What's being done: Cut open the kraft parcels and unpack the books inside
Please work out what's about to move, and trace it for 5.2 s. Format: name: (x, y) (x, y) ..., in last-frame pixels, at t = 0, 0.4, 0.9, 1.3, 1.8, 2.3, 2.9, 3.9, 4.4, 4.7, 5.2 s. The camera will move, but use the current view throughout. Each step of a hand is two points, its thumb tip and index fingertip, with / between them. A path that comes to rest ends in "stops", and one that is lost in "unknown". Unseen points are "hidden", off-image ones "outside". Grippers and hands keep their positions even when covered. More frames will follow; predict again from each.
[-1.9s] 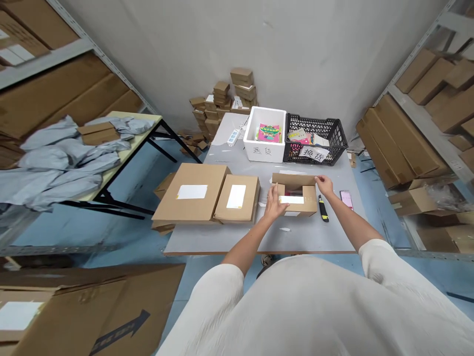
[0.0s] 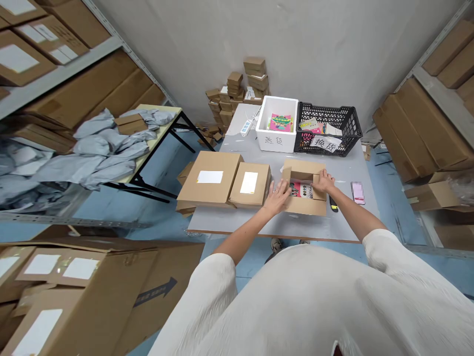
pink and white book: (301, 190) (301, 190) (301, 190) (301, 190) (301, 190) (287, 180) (292, 186) (298, 188) (298, 187) (295, 183) (300, 184)
left hand: (286, 206)/(293, 191) (282, 205)/(279, 184) (284, 207)/(284, 180) (285, 205)/(291, 175) (284, 204)/(291, 174) (285, 204)/(288, 173) (285, 204)/(288, 173) (284, 205)/(287, 174) (284, 205)/(286, 174) (284, 205)/(286, 174) (282, 205)/(286, 183)
right hand: (309, 184)/(317, 171) (312, 183)/(319, 172) (336, 182)/(334, 174) (339, 185)/(342, 180) (339, 183)/(343, 174) (301, 183)/(297, 177) (297, 192)/(296, 191) (290, 198)/(285, 195) (288, 193)/(285, 193) (295, 191)/(291, 186) (309, 182)/(306, 182)

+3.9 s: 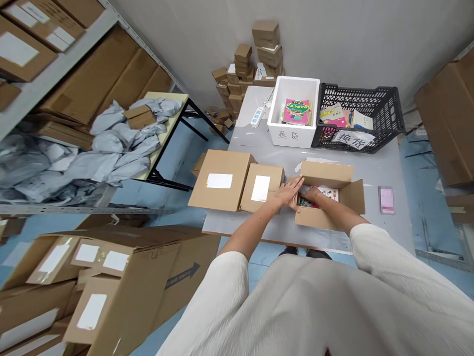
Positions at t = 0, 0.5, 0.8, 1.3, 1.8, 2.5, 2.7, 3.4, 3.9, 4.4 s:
oblong kraft cardboard box: (324, 197) (324, 196) (324, 194) (323, 193) (323, 191) (309, 176) (319, 171) stops
pink and white book: (318, 197) (319, 197) (316, 194) (323, 197) (329, 184) (354, 191) (349, 214) (326, 220) stops
translucent plastic book sleeve: hidden hidden hidden hidden (332, 183) (359, 190) (353, 213) (331, 221) stops
left hand: (301, 213)/(305, 177) (300, 213)/(304, 177) (300, 213)/(304, 177) (298, 212)/(303, 186) (300, 210)/(300, 190) (301, 201)/(298, 182) (304, 199)/(298, 181) (307, 198)/(297, 176) (308, 199)/(299, 175) (303, 191)/(293, 174)
right hand: (306, 200)/(300, 196) (304, 196)/(301, 195) (313, 195)/(309, 188) (330, 189)/(327, 188) (350, 178)/(343, 175) (386, 187)/(385, 184) (376, 211)/(373, 207) (341, 221)/(343, 224) (355, 201)/(354, 193) (347, 186)/(346, 175)

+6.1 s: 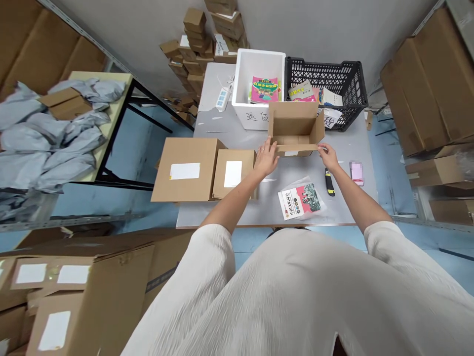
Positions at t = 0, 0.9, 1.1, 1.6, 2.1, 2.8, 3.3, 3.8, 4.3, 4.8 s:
pink and white book: (299, 201) (301, 200) (301, 200) (299, 197) (297, 180) (297, 179) (296, 179) (305, 179) (302, 185) (302, 185)
translucent plastic book sleeve: (305, 200) (304, 200) (304, 200) (303, 200) (300, 192) (303, 197) (302, 201) (287, 201) (285, 193) (292, 169)
left hand: (279, 157)/(277, 141) (286, 200)/(288, 193) (285, 200)/(288, 194) (285, 196)/(287, 185) (289, 195)/(288, 186) (290, 202)/(288, 194) (288, 205)/(286, 196) (277, 189)/(276, 186) (282, 173)/(285, 173) (289, 169)/(284, 167)
right hand: (315, 147)/(316, 145) (307, 195)/(301, 183) (307, 195)/(301, 185) (306, 188)/(305, 187) (306, 186)/(306, 184) (306, 187)/(309, 182) (308, 189)/(309, 185) (316, 180)/(316, 177) (284, 185)/(289, 184) (289, 169)/(294, 166)

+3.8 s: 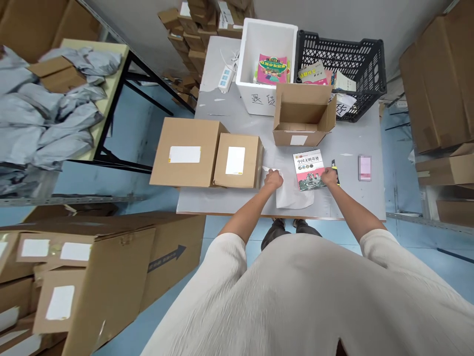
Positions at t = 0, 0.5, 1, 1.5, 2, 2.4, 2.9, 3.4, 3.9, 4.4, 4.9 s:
translucent plastic book sleeve: (290, 192) (288, 184) (297, 160) (302, 150) (322, 100) (304, 117) stops
left hand: (280, 180)/(279, 176) (287, 162)/(290, 163) (294, 158)/(290, 156) (296, 144)/(296, 144) (288, 134)/(292, 127) (289, 146)/(294, 143) (295, 170)/(298, 166) (299, 185)/(298, 178) (296, 189)/(296, 181) (302, 181)/(300, 177) (300, 165)/(299, 164)
right hand: (321, 172)/(321, 169) (288, 175)/(294, 174) (295, 158)/(300, 156) (300, 149)/(304, 139) (323, 109)/(323, 100) (317, 128)/(313, 121) (320, 167)/(316, 163) (315, 181)/(316, 174) (313, 180)/(313, 179) (310, 178)/(314, 175) (303, 178)/(302, 175)

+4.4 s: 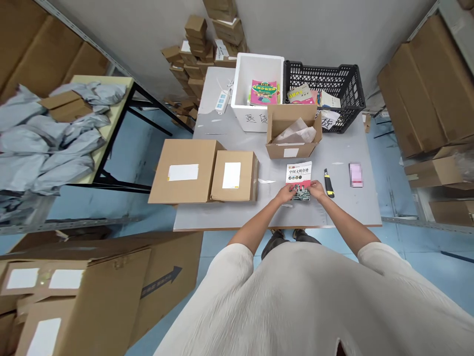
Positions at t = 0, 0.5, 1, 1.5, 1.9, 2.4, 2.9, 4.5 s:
pink and white book: (298, 181) (296, 182) (298, 183) (295, 171) (297, 180) (296, 181) (299, 175) (261, 94)
left hand: (297, 191)/(295, 187) (294, 175)/(293, 175) (291, 178)/(288, 177) (299, 173)/(297, 172) (289, 174)/(288, 171) (285, 174)/(284, 170) (287, 170)/(285, 168) (250, 117)/(246, 112)
right hand: (305, 188)/(309, 184) (297, 188)/(296, 185) (308, 182)/(310, 182) (300, 182)/(297, 178) (301, 185)/(298, 178) (303, 188)/(306, 182) (310, 188)/(314, 183) (273, 114)/(277, 110)

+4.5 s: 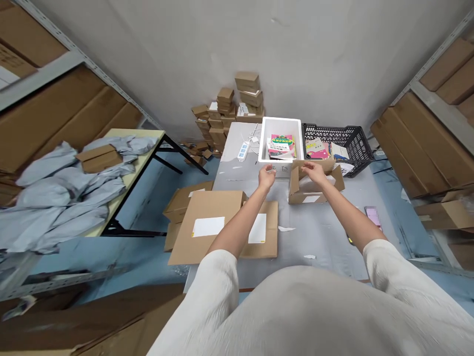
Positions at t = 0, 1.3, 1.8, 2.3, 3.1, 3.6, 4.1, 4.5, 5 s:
oblong kraft cardboard box: (314, 182) (312, 183) (316, 186) (320, 187) (246, 165) (132, 209) (169, 252) stops
left hand: (278, 169)/(273, 164) (302, 189)/(298, 190) (304, 194)/(299, 193) (309, 203)/(299, 192) (217, 216)/(212, 201) (77, 279)/(73, 265) (132, 259)/(111, 250) (173, 235)/(161, 222) (243, 225)/(242, 209)
right hand: (300, 168)/(302, 163) (339, 185)/(330, 190) (351, 190)/(336, 194) (362, 192)/(343, 195) (288, 188)/(283, 173) (151, 235)/(159, 204) (170, 222)/(185, 198) (214, 210)/(221, 195) (263, 216)/(266, 204)

